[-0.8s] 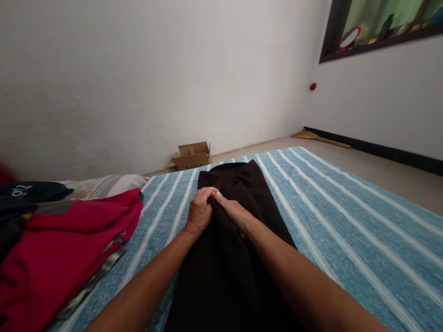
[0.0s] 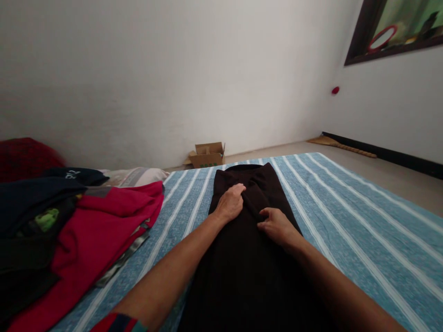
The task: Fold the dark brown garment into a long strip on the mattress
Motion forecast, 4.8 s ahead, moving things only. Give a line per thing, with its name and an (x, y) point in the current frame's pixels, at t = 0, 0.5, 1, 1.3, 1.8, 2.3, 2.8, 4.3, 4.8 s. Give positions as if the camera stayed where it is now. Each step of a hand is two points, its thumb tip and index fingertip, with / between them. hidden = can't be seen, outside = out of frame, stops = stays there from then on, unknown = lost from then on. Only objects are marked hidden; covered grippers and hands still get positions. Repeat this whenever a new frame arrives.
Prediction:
left hand: (239, 196)/(246, 189) (246, 190)/(243, 184) (245, 184)/(241, 182) (236, 214)/(237, 207) (234, 297)/(234, 264) (257, 253)/(254, 231) (263, 223)/(251, 211) (263, 215)/(260, 199) (261, 211)/(272, 210)
right hand: (260, 225)/(255, 218) (246, 240)/(246, 225) (224, 285)/(230, 242) (226, 295)/(233, 247) outside/(230, 309) (273, 299)/(266, 283) (279, 296)/(269, 289) (273, 291)/(270, 292) (273, 291)/(267, 287)

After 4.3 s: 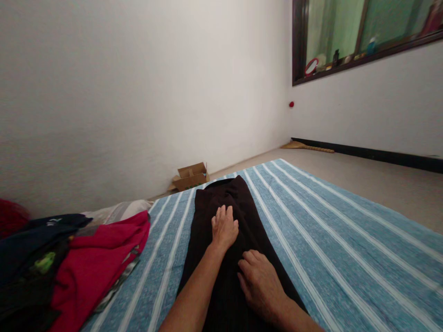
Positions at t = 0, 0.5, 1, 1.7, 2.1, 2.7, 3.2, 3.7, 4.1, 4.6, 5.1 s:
dark brown garment: (232, 244) (228, 238) (231, 235) (229, 234) (231, 235) (233, 237) (235, 239) (238, 239) (240, 242) (246, 246) (244, 246)
left hand: (235, 221)/(232, 208) (235, 218)/(243, 216) (237, 220)/(244, 222) (231, 218)/(233, 218) (233, 217)/(236, 215) (235, 218)/(239, 212) (235, 219)/(240, 213) (238, 220)/(243, 213) (244, 223)/(248, 215) (243, 219)/(241, 205) (229, 236)/(221, 225)
right hand: (242, 274)/(240, 276) (243, 274)/(238, 272) (249, 232)/(248, 234) (243, 219)/(242, 219) (244, 219)/(242, 219) (245, 219)/(244, 220) (245, 219)/(244, 221) (248, 218)/(245, 215) (250, 221)/(247, 217) (244, 230)/(246, 229) (227, 270)/(234, 243)

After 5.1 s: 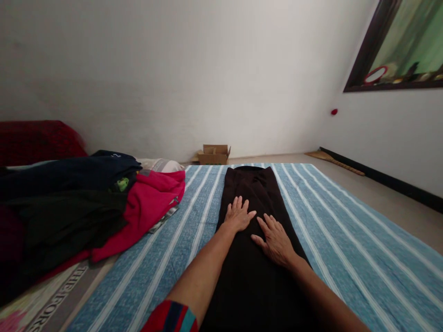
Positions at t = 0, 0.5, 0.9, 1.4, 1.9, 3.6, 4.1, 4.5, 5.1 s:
left hand: (255, 211)/(246, 200) (267, 207)/(261, 198) (267, 209)/(263, 200) (269, 210)/(268, 202) (266, 223)/(263, 213) outside/(264, 292) outside/(262, 298) stops
right hand: (252, 235)/(258, 218) (252, 234)/(257, 219) (252, 235)/(258, 220) (254, 234)/(260, 220) (258, 234)/(262, 219) outside (309, 248)/(308, 246) (301, 243)/(300, 243) (305, 243)/(302, 248)

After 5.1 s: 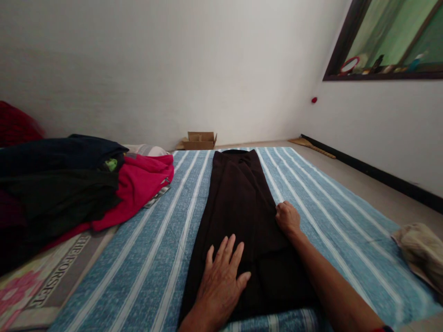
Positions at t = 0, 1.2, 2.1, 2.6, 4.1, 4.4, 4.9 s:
left hand: (244, 274)/(244, 245) (272, 210)/(272, 203) (279, 217)/(274, 204) (282, 218)/(275, 204) (279, 259)/(276, 239) (280, 275)/(274, 244) (278, 275)/(273, 244)
right hand: (278, 207)/(276, 212) (277, 207)/(274, 210) (279, 207)/(276, 210) (284, 205)/(282, 209) (289, 268)/(288, 279) (287, 267)/(288, 277) (286, 270)/(284, 271)

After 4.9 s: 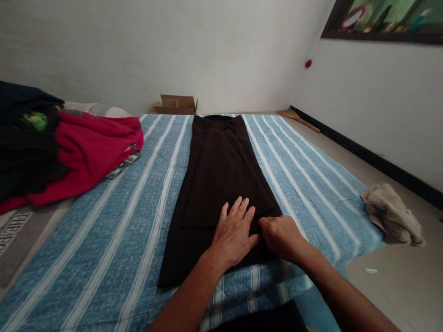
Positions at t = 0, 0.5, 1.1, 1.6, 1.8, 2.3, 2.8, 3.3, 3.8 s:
right hand: (266, 230)/(264, 232) (290, 253)/(301, 266) (265, 230)/(266, 233) (285, 228)/(287, 238) (306, 266)/(315, 279) (281, 229)/(281, 238) (273, 224)/(272, 228) (276, 223)/(276, 229) (278, 229)/(281, 238)

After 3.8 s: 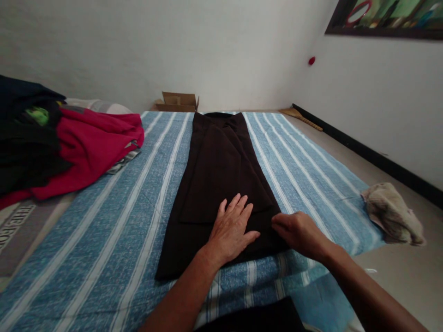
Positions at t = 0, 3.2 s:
right hand: (276, 226)/(278, 235) (207, 265)/(207, 273)

